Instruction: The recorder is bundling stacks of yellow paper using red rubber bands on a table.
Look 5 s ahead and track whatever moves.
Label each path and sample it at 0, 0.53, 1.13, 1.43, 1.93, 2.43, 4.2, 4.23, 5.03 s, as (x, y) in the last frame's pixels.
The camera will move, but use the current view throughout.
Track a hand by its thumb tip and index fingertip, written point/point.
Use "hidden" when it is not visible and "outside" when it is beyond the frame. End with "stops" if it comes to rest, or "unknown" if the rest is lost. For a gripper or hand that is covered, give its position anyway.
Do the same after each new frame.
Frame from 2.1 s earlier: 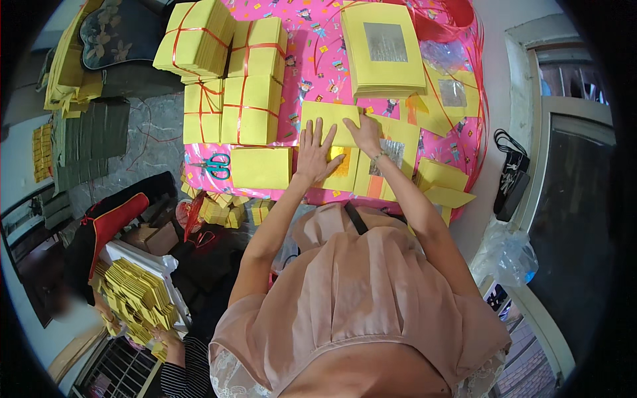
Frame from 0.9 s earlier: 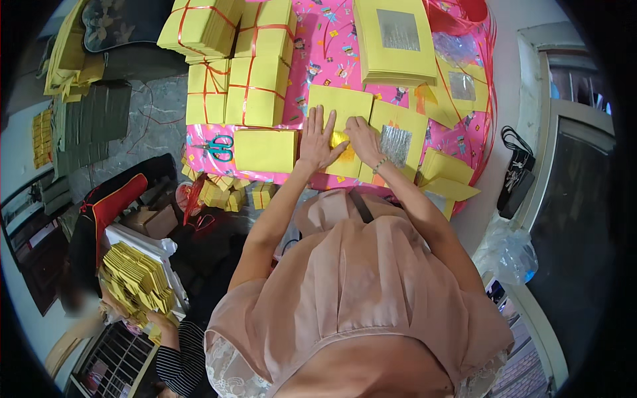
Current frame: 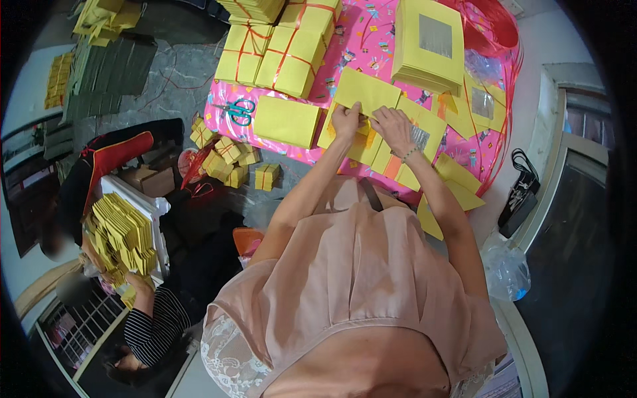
yellow paper sheet with gold foil: (366, 95) (319, 135) (288, 121) (292, 120) (286, 120) stops
yellow paper sheet with gold foil: hidden (357, 117) (357, 117) (357, 117) (357, 117) (357, 117) (365, 114) (365, 111) (369, 93)
left hand: (359, 102)/(357, 107) (309, 148)/(312, 146) (279, 130)/(271, 132) (281, 128)/(272, 129) (281, 131)/(273, 120) (293, 131)/(292, 120) (338, 126)/(346, 114) (339, 125)/(348, 112) (365, 131)/(369, 104)
right hand: (373, 122)/(378, 116) (343, 139)/(342, 135) (310, 124)/(314, 126) (319, 124)/(324, 125) (364, 162)/(368, 148) (363, 157)/(369, 156) (370, 131)/(374, 120) (371, 129)/(375, 120) (378, 106)/(385, 106)

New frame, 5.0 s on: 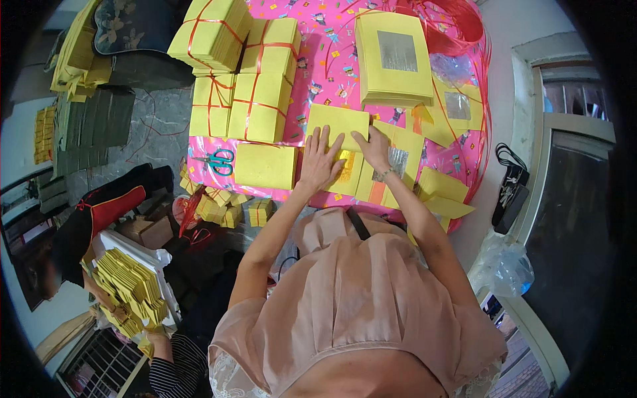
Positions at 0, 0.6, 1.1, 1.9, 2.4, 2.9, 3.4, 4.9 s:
yellow paper sheet with gold foil: (337, 127) (337, 127) (339, 128) (338, 128) (339, 127) (338, 127) (338, 127) (265, 166)
right hand: (353, 133)/(360, 130) (351, 134)/(361, 134) (363, 141)/(372, 131) (362, 140)/(368, 133) (346, 148)/(350, 145) (346, 150)/(350, 148) (345, 152)/(352, 140) (285, 173)/(291, 169)

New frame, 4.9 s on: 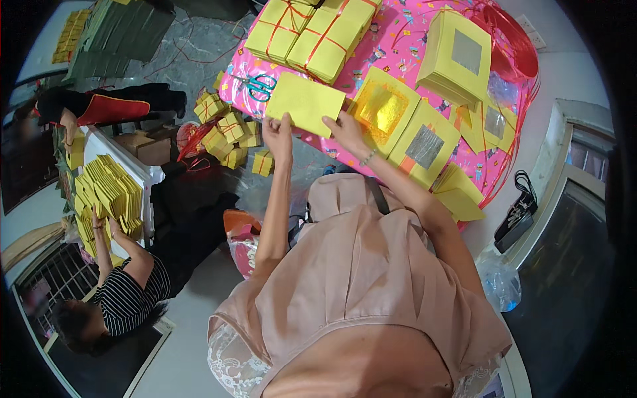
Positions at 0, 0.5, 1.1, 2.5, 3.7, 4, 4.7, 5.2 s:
yellow paper sheet with gold foil: (383, 109) (383, 109) (383, 109) (377, 112) (379, 112) (380, 108) (386, 96) (385, 96)
left hand: (285, 115)/(281, 114) (291, 111)/(276, 111) (311, 116)/(293, 98) (347, 137)/(352, 131) (352, 139)/(357, 132) (353, 136)/(357, 131) (375, 127)/(387, 105) (379, 126)/(390, 102)
right hand: (323, 119)/(327, 118) (325, 116)/(334, 120) (332, 119)/(338, 121) (377, 145)/(383, 146) (379, 142)/(388, 146) (383, 145)/(387, 127) (394, 111)/(397, 111) (400, 109)/(406, 115)

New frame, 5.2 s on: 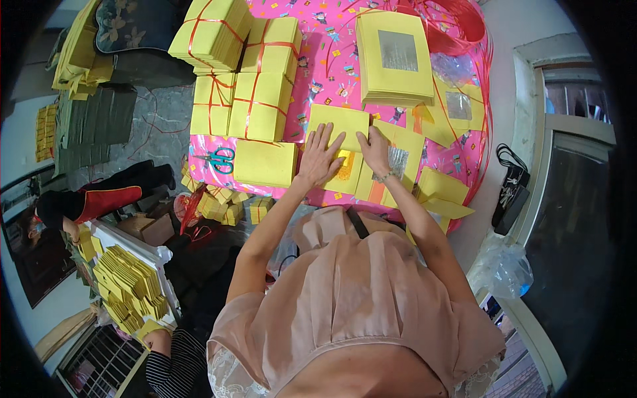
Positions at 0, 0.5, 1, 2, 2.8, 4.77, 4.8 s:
yellow paper sheet with gold foil: (337, 127) (338, 127) (337, 128) (339, 127) (338, 128) (263, 165) (263, 164)
right hand: (357, 134)/(365, 137) (355, 131)/(365, 139) (355, 132)/(366, 139) (348, 148)/(353, 145) (344, 147)/(353, 140) (286, 167)/(294, 162) (286, 166)/(294, 162)

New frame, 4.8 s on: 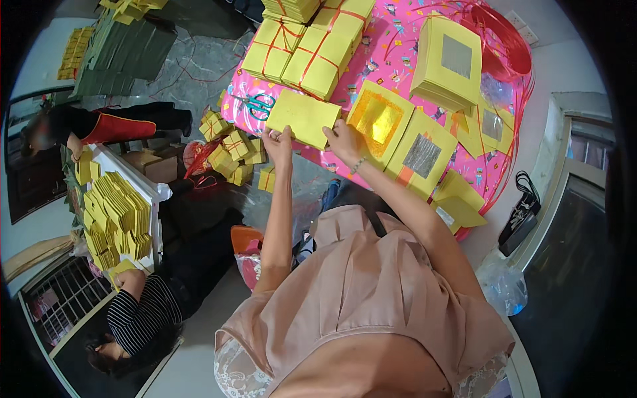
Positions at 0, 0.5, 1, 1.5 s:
yellow paper sheet with gold foil: (304, 118) (306, 118) (307, 118) (316, 110)
left hand: (286, 127)/(275, 125) (293, 124)/(275, 124) (294, 124)/(264, 123) (322, 124)/(312, 110)
right hand: (322, 129)/(330, 128) (326, 127)/(333, 129) (325, 128)/(333, 129) (407, 198)/(406, 200)

